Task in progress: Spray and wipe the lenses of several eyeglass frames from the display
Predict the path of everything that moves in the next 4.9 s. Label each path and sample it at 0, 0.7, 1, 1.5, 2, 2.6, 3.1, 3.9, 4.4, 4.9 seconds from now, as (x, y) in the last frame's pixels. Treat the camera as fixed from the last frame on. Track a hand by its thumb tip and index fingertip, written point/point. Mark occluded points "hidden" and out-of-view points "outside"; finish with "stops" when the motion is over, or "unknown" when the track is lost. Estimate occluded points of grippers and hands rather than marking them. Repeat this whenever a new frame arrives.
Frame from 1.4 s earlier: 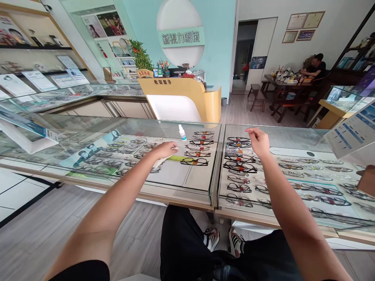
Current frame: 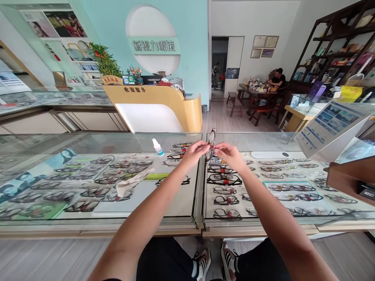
round brown eyeglasses with orange tag: (211, 145) (208, 147) (208, 147) (208, 147) (209, 147) (211, 141) (215, 144) (211, 143) (196, 137) (190, 134)
left hand: (211, 146)/(207, 148) (207, 151)/(206, 152) (209, 153)/(206, 152) (209, 153)/(206, 151) (208, 152)/(206, 151) (206, 149)/(206, 149) (210, 154)/(210, 152) (209, 153)/(208, 152) (196, 141)/(194, 142) (191, 138)/(189, 140)
right hand: (214, 150)/(214, 150) (209, 155)/(210, 156) (210, 155)/(211, 157) (210, 154)/(212, 156) (210, 152)/(214, 155) (231, 139)/(232, 137) (214, 149)/(222, 138) (223, 152)/(221, 137) (217, 149)/(220, 153) (214, 152)/(216, 155)

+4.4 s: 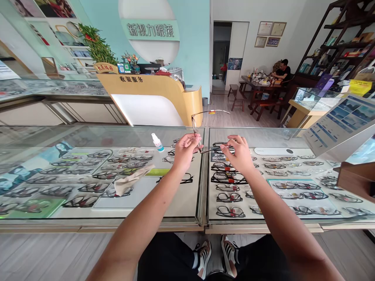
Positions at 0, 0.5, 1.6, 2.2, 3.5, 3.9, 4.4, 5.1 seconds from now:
round brown eyeglasses with orange tag: (200, 133) (195, 129) (217, 140) (218, 144) (223, 142) (230, 139) (231, 136) (229, 135)
small white spray bottle with blue label: (158, 143) (158, 143) (158, 143) (158, 143) (158, 143) (158, 143) (159, 143) (187, 139)
left hand: (200, 137)/(198, 138) (195, 134)/(193, 135) (217, 153)/(213, 148) (219, 157)/(214, 150) (176, 136)/(183, 133) (139, 122)/(151, 136) (162, 142)/(154, 139) (184, 131)/(190, 136)
right hand: (222, 146)/(225, 150) (219, 149)/(221, 152) (215, 150)/(211, 150) (212, 155)/(213, 155) (212, 151)/(214, 155) (220, 145)/(221, 150) (225, 142)/(222, 145) (223, 144)/(218, 148)

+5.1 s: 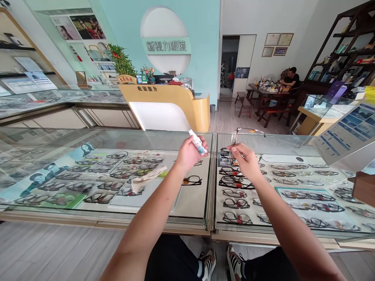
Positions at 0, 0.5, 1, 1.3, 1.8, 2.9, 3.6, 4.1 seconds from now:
round brown eyeglasses with orange tag: (237, 140) (226, 145) (221, 151) (229, 148) (231, 147) (235, 146) (232, 146) (231, 147)
small white spray bottle with blue label: (197, 143) (206, 150) (210, 151) (212, 151) (202, 144) (168, 146) stops
beige cleaning cloth: (146, 180) (146, 180) (146, 180) (146, 180) (146, 180) (146, 180) (151, 177) (147, 169)
left hand: (195, 135)/(201, 140) (204, 138)/(210, 149) (213, 146)/(212, 154) (216, 149)/(214, 155) (204, 142)/(205, 148) (171, 141)/(156, 133) (159, 177)/(157, 173) (158, 158)/(155, 158)
right hand: (232, 147)/(226, 152) (225, 153)/(219, 159) (221, 158)/(215, 165) (228, 151)/(220, 157) (231, 147)/(223, 153) (234, 147)/(228, 152) (231, 149)/(225, 153) (230, 150)/(223, 155)

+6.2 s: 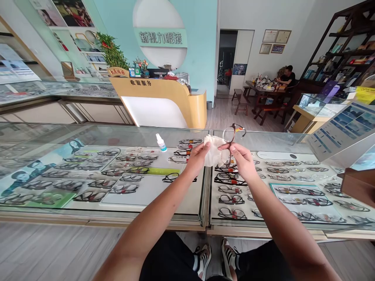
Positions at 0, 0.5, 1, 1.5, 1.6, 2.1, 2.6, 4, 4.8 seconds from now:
round brown eyeglasses with orange tag: (230, 144) (231, 143) (229, 144) (228, 144) (229, 144) (226, 145) (219, 149) (217, 150) (217, 152)
beige cleaning cloth: (213, 152) (215, 153) (214, 156) (213, 156) (214, 155) (210, 155) (206, 154) (212, 149) (211, 152)
right hand: (230, 146)/(220, 151) (231, 146)/(221, 152) (231, 147)/(220, 153) (229, 147)/(219, 154) (230, 146)/(220, 154) (227, 149)/(218, 155) (219, 153)/(210, 160) (215, 154)/(211, 162) (216, 157)/(208, 166)

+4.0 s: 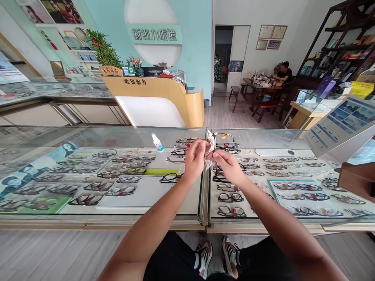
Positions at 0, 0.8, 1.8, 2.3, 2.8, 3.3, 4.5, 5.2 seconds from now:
beige cleaning cloth: (209, 148) (208, 151) (206, 159) (203, 154) (207, 151) (207, 154) (207, 154) (209, 156)
left hand: (209, 142)/(208, 148) (214, 146)/(216, 147) (210, 144)/(212, 144) (205, 140)/(207, 141) (211, 144)/(212, 144) (219, 151)/(213, 145) (218, 151)/(211, 148) (208, 145)/(212, 148)
right hand: (212, 153)/(208, 161) (213, 156)/(205, 165) (209, 162)/(219, 170) (214, 164)/(212, 164) (214, 154)/(211, 159) (215, 156)/(211, 162) (215, 156)/(213, 164) (218, 152)/(217, 161)

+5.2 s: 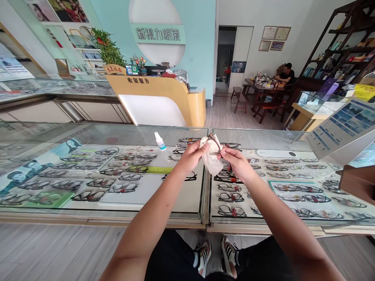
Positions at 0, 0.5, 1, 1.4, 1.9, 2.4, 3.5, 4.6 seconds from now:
round brown eyeglasses with orange tag: (217, 149) (213, 151) (216, 150) (215, 150) (225, 142) stops
beige cleaning cloth: (211, 155) (208, 158) (211, 155) (210, 158) (217, 161) (220, 165) stops
left hand: (211, 145)/(214, 148) (213, 142)/(209, 152) (219, 153)/(216, 148) (209, 141)/(211, 150) (213, 144)/(219, 148) (222, 152)/(226, 158) (230, 161)/(228, 160) (223, 152)/(228, 151)
right hand: (220, 151)/(219, 160) (214, 156)/(212, 165) (219, 153)/(217, 161) (217, 153)/(213, 163) (230, 143)/(225, 151) (227, 144)/(223, 150) (225, 147)/(219, 149) (227, 144)/(220, 148)

